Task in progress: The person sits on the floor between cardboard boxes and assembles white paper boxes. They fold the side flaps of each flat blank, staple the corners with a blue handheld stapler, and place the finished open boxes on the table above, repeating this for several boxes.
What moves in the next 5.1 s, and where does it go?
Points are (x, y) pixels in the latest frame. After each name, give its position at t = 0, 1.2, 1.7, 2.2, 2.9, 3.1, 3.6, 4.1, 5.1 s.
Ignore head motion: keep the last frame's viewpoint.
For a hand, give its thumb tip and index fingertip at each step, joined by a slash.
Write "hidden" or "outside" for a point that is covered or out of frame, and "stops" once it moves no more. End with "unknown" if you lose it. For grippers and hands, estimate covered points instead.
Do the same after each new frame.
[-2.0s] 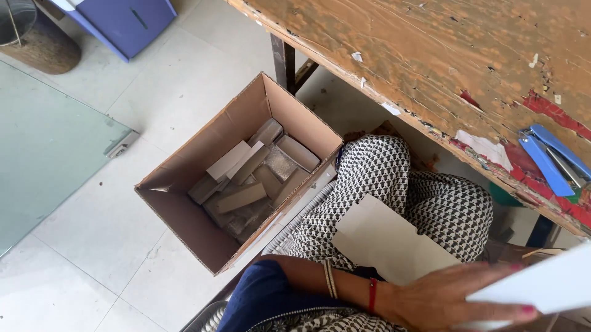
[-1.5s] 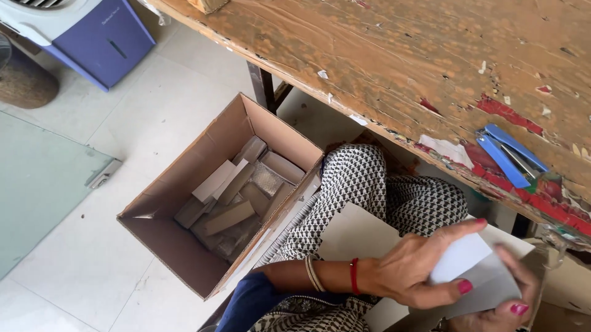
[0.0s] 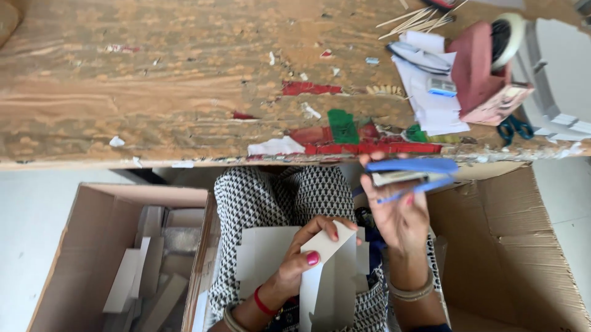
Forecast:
blue stapler: (411, 177) (396, 204) (353, 151) (321, 112) (321, 112) (321, 112) (307, 109) (397, 248) (383, 240)
white paper box: (330, 277) (334, 270) (288, 154) (319, 243) (331, 267) (321, 268) (315, 258) (318, 279) (322, 280)
left hand: (315, 258)/(336, 238) (319, 262)/(335, 236) (288, 246)/(212, 227) (315, 258)/(301, 208) (316, 269)/(309, 259) (296, 269)/(306, 259) (299, 258)/(318, 246) (307, 252)/(328, 239) (314, 258)/(333, 234)
right hand: (408, 194)/(398, 156) (372, 239)/(364, 183) (337, 184)/(355, 121) (343, 242)/(345, 199) (376, 239)/(358, 242) (357, 239)/(352, 242) (311, 120)/(323, 93) (357, 254)/(373, 210) (348, 252)/(360, 224)

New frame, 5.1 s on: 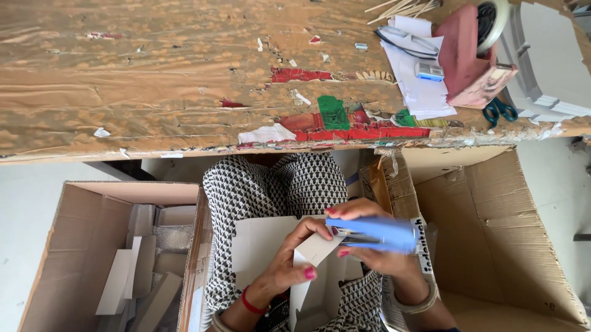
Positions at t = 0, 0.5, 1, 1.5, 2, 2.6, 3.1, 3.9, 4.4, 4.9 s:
blue stapler: (372, 235) (354, 112) (354, 112) (354, 112) (354, 112) (354, 112) (354, 112) (354, 112) (344, 110) (378, 266)
white paper box: (315, 277) outside stops
white paper box: (268, 247) (268, 247) (296, 256) (296, 254) (296, 249) (331, 224) (342, 268) (328, 284) (321, 283) (295, 279)
left hand: (305, 255)/(323, 231) (261, 189)/(258, 175) (280, 240)/(276, 220) (269, 251)/(279, 234) (283, 273)/(282, 258) (326, 273)/(302, 230) (321, 254)/(307, 209) (290, 264)/(298, 253) (295, 251)/(320, 235) (303, 251)/(323, 232)
right hand: (339, 248)/(349, 220) (338, 161)/(340, 146) (307, 238)/(302, 221) (316, 246)/(309, 235) (310, 264)/(308, 256) (326, 246)/(344, 202) (337, 245)/(338, 197) (356, 228)/(347, 234) (343, 123)/(355, 98) (342, 272)/(363, 228)

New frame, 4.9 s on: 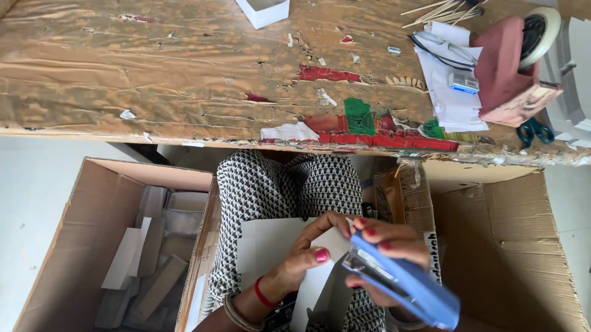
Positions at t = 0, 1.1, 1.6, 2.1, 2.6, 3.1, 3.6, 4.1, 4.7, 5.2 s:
blue stapler: (402, 279) (402, 230) (377, 164) (358, 113) (358, 113) (358, 113) (408, 161) (383, 299) (394, 258) (370, 117)
white paper box: (323, 281) (330, 275) (295, 162) (332, 256) (332, 282) (325, 287) (320, 271) (316, 289) (322, 274) (218, 95)
left hand: (324, 254)/(344, 238) (317, 253)/(341, 238) (269, 231)/(200, 199) (325, 256)/(314, 206) (324, 268)/(319, 257) (305, 271)/(332, 266) (308, 255)/(327, 242) (324, 271)/(348, 250) (318, 251)/(338, 231) (220, 156)/(150, 121)
right hand: (362, 281)/(388, 239) (367, 258)/(376, 213) (341, 165)/(372, 116) (352, 247)/(354, 210) (376, 240)/(363, 239) (352, 170)/(358, 153) (425, 170)/(406, 142) (326, 292)/(349, 262) (346, 253)/(368, 232) (378, 139)/(386, 105)

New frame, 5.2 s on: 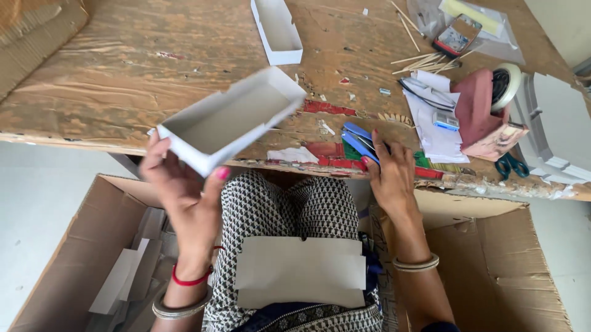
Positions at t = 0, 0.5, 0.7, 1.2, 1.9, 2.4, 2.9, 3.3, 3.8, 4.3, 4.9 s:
blue stapler: (363, 143) (366, 145) (366, 145) (366, 145) (366, 145) (366, 145) (366, 145) (366, 145) (366, 145) (352, 139) (394, 295)
white paper box: (231, 120) (234, 81) stops
white paper box: (301, 272) (299, 281) (299, 279) (301, 270) (358, 244) (340, 271) (335, 271) (336, 275) (334, 292) (334, 285) (331, 285)
left hand: (232, 170)/(175, 139) (291, 266)/(290, 248) (282, 265)/(288, 250) (289, 303)/(287, 281) (340, 253)/(337, 244) (336, 282)/(325, 230) (325, 268)/(317, 217) (325, 276)/(322, 271) (310, 266)/(342, 267) (316, 259)/(341, 254) (325, 260)/(349, 248)
right hand: (371, 162)/(376, 132) (314, 263)/(313, 252) (319, 265)/(311, 253) (316, 294)/(312, 283) (344, 258)/(353, 233) (353, 263)/(357, 219) (375, 254)/(351, 254) (375, 257)/(352, 268) (362, 256)/(363, 258) (352, 149)/(361, 128) (348, 298)/(375, 265)

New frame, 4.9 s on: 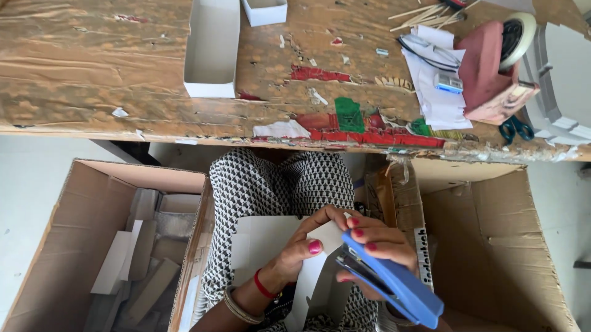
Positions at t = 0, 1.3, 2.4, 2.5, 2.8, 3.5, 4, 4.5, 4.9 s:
blue stapler: (390, 279) (358, 116) (349, 114) (349, 114) (349, 114) (340, 108) (411, 197) (380, 289) (398, 271)
white paper box: (321, 275) (292, 254) (316, 244) (318, 245) (328, 259) (330, 256) (325, 270) (322, 290) (327, 280)
left hand: (317, 245)/(343, 230) (263, 267)/(277, 219) (306, 250)/(310, 217) (301, 263)/(311, 239) (320, 270)/(305, 260) (317, 264)/(333, 260) (318, 259)/(339, 243) (326, 265)/(352, 247) (321, 256)/(345, 218)
right hand: (341, 282)/(370, 249) (356, 148)/(377, 99) (349, 251)/(327, 226) (360, 255)/(333, 255) (380, 247)/(362, 245) (340, 125)/(358, 92) (388, 217)/(397, 177) (329, 288)/(348, 262) (349, 267)/(376, 245)

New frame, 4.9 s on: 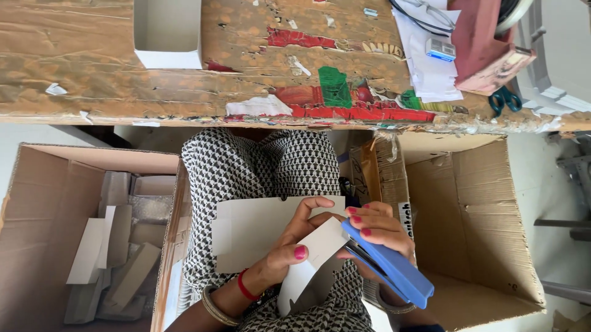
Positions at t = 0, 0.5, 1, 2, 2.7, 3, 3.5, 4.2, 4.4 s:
blue stapler: (388, 263) (394, 122) (366, 87) (366, 87) (366, 87) (366, 87) (366, 87) (366, 87) (356, 83)
white paper box: (314, 267) (308, 252) outside stops
white paper box: (254, 231) (254, 231) (291, 253) (290, 243) (302, 189) (322, 223) (322, 248) (316, 252) (320, 242)
left hand: (304, 250)/(332, 204) (301, 278)/(318, 221) (286, 218)/(283, 199) (281, 251)/(283, 232) (300, 232)/(285, 196) (324, 239)/(310, 195) (293, 261)/(296, 248) (283, 241)/(308, 234) (296, 234)/(316, 222)
right hand: (336, 258)/(365, 235) (369, 159)/(377, 109) (299, 220)/(296, 201) (310, 257)/(302, 250) (317, 219)/(333, 187) (330, 233)/(329, 197) (365, 239)/(340, 247) (361, 133)/(379, 103) (358, 99)/(375, 73)

